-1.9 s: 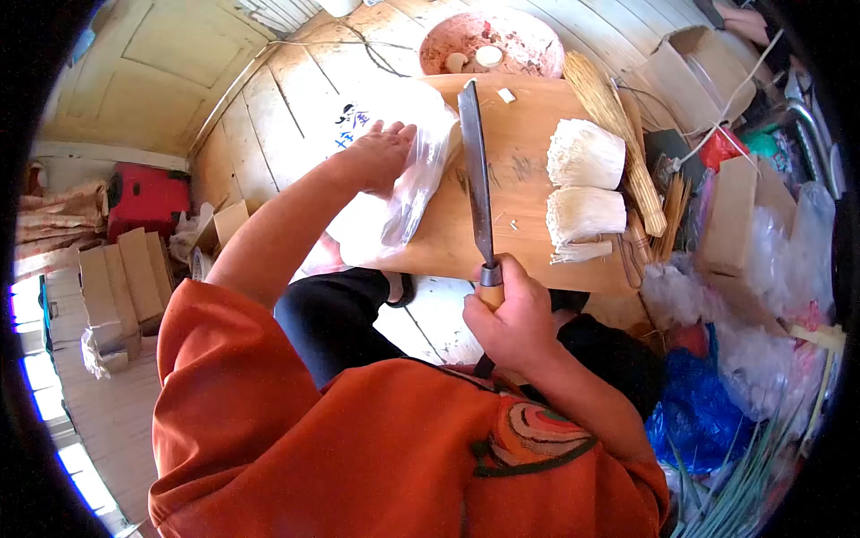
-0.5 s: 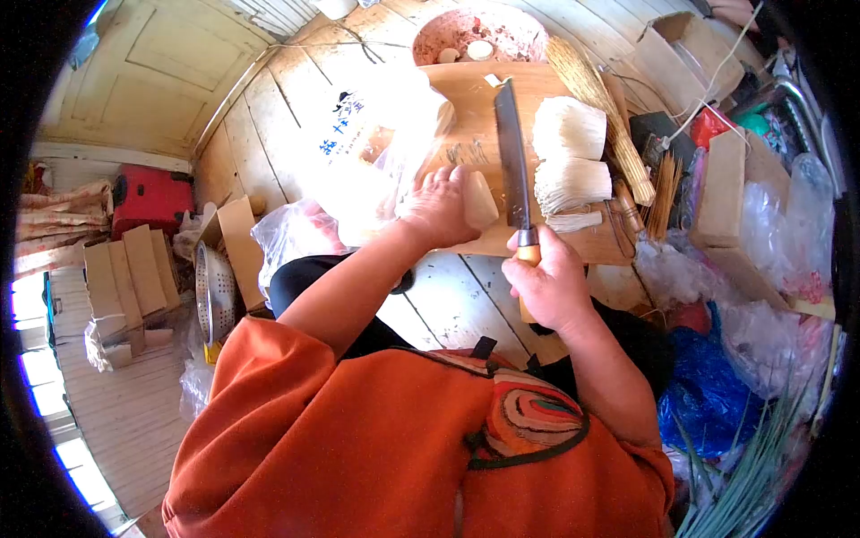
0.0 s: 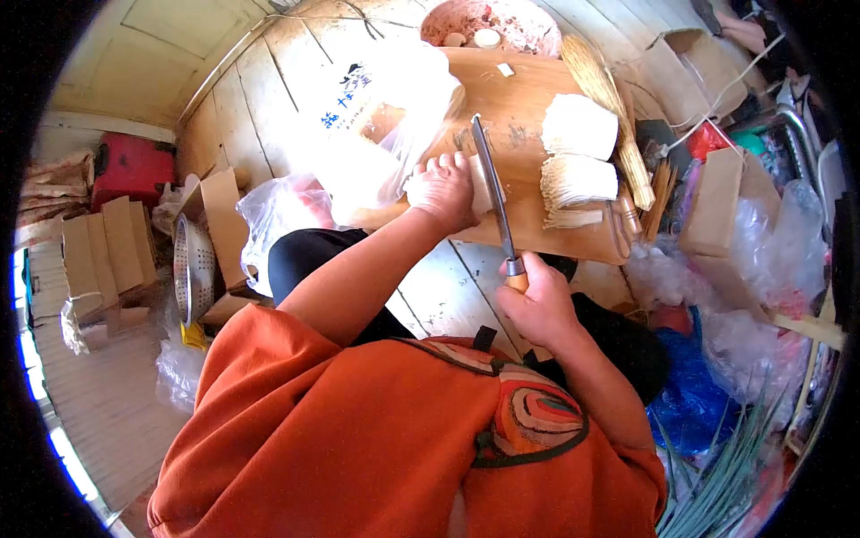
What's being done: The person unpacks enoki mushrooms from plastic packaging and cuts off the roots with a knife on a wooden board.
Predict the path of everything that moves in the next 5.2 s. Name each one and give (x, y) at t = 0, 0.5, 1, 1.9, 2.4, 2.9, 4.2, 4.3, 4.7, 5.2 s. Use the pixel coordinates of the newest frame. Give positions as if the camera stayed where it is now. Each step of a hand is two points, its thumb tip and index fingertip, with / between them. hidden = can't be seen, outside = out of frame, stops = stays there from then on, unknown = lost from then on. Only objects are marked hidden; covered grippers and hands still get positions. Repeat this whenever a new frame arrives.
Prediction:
cleaver with wooden handle: (494, 198) (491, 208) (487, 196) (482, 172) (485, 169) (537, 141) (591, 135) (581, 136) (573, 144) (582, 144)
enoki mushroom bunch: (454, 186) (446, 186) (445, 185) (447, 185) (453, 190) (485, 167) (609, 149) stops
round enoki root end: hidden hidden hidden (513, 170) (513, 170) (513, 170) (513, 170) (514, 166) (497, 113) (491, 50)
left hand: (473, 219)/(454, 164) (469, 215)/(455, 164) (467, 207)/(457, 164) (473, 208)/(459, 162) (475, 219)/(455, 165) (507, 198)/(484, 137) (508, 189)/(509, 130) (515, 195)/(519, 133) (500, 136)/(488, 97) (571, 129)/(567, 73)
right hand: (505, 287)/(514, 274) (505, 294)/(509, 283) (500, 278)/(506, 274) (493, 241)/(499, 237) (498, 253)/(507, 248) (520, 255)/(531, 238) (550, 245)/(563, 234) (545, 247)/(558, 236) (542, 252)/(553, 241) (549, 250)/(563, 236)

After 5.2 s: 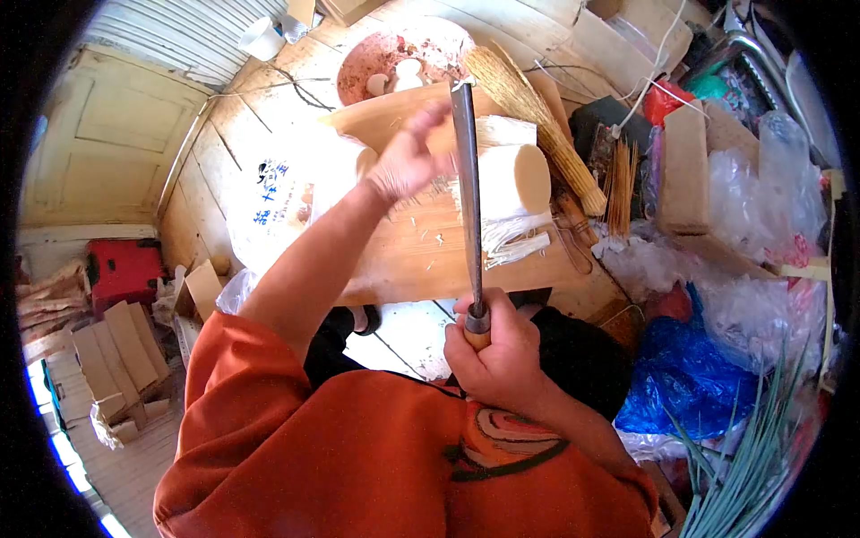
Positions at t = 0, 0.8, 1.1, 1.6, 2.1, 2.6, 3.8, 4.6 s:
cleaver with wooden handle: (469, 195) (464, 217) (463, 210) (427, 221) (418, 219) (396, 222) (361, 257) (458, 214)
clear plastic bag with blue print: (296, 191) (296, 191) (296, 191) (296, 191) (327, 203) (297, 222) (288, 205) (288, 205)
enoki mushroom bunch: (513, 182) (415, 111) (444, 98) (436, 116) stops
enoki mushroom bunch: hidden hidden hidden hidden hidden hidden (269, 196) (350, 230)
left hand: (470, 169)/(456, 103) (431, 125)/(418, 120) (453, 119)/(430, 102) (287, 188)/(289, 171) (328, 173)/(342, 138) (289, 193)/(289, 151) (249, 223)/(273, 168) (365, 225)/(376, 182)
right hand: (451, 325)/(467, 305) (451, 339)/(464, 314) (444, 336)/(456, 313) (424, 346)/(434, 327) (415, 331)/(427, 315) (400, 333)/(412, 313) (393, 326)/(409, 317) (435, 304)/(445, 296)

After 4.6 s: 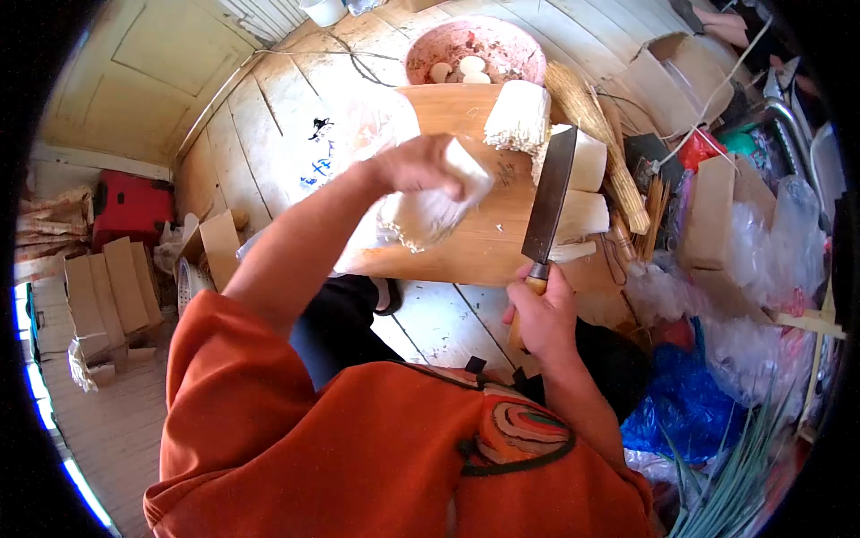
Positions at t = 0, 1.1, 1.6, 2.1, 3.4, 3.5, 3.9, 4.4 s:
cleaver with wooden handle: (548, 204) (491, 228) (486, 206) (467, 176) (680, 165) (690, 168) (656, 156) (630, 144)
enoki mushroom bunch: (433, 199) (450, 206) (446, 206) (439, 205) (514, 238) (511, 237) (453, 197) (472, 154)
round enoki root end: hidden hidden hidden (500, 180) (500, 180) (500, 180) (437, 142) (402, 113)
left hand: (457, 196)/(463, 160) (476, 235)/(448, 183) (471, 222)/(450, 185) (474, 208)/(454, 186) (526, 266)/(544, 216) (519, 267)/(542, 224) (467, 212)/(468, 172) (490, 131)/(481, 131)
right hand: (513, 283)/(519, 278) (504, 297)/(518, 304) (500, 268)/(516, 283) (483, 228)/(496, 241) (624, 229)/(633, 228) (632, 234)/(635, 238) (604, 235)/(609, 239) (583, 229)/(591, 231)

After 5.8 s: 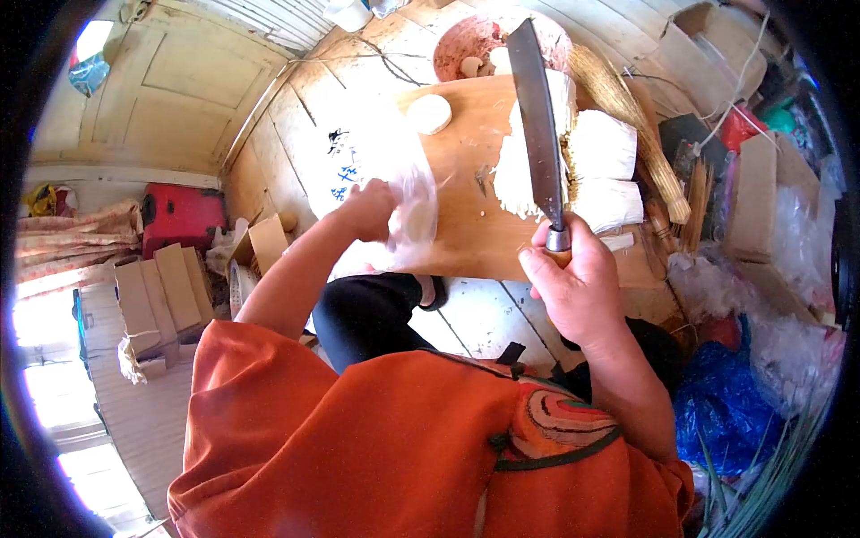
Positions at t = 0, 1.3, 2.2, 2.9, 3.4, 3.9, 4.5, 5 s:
cleaver with wooden handle: (539, 132) (481, 135) hidden (422, 205) (406, 241) (593, 11) (795, 408) (808, 304)
clear plastic bag with blue print: (376, 182) (432, 231) (344, 108) (425, 168) (421, 184) (440, 92) (780, 339) hidden
large enoki mushroom bunch: hidden (333, 191) (303, 195) (258, 198) (264, 196) (284, 182) (381, 212) (406, 211)
left hand: (386, 246)/(397, 207) (326, 198)/(323, 148) (249, 179)/(279, 150) (221, 205)/(235, 188) (230, 198)/(242, 180) (235, 190)/(252, 158) (392, 202)/(378, 166) (434, 245)/(404, 170)
right hand: (529, 250)/(542, 246) (491, 219)/(501, 209) (478, 147)/(488, 146) (466, 241)/(466, 229) (462, 258)/(453, 247) (584, 124)/(596, 125) (773, 390)/(765, 396) (740, 353)/(747, 353)

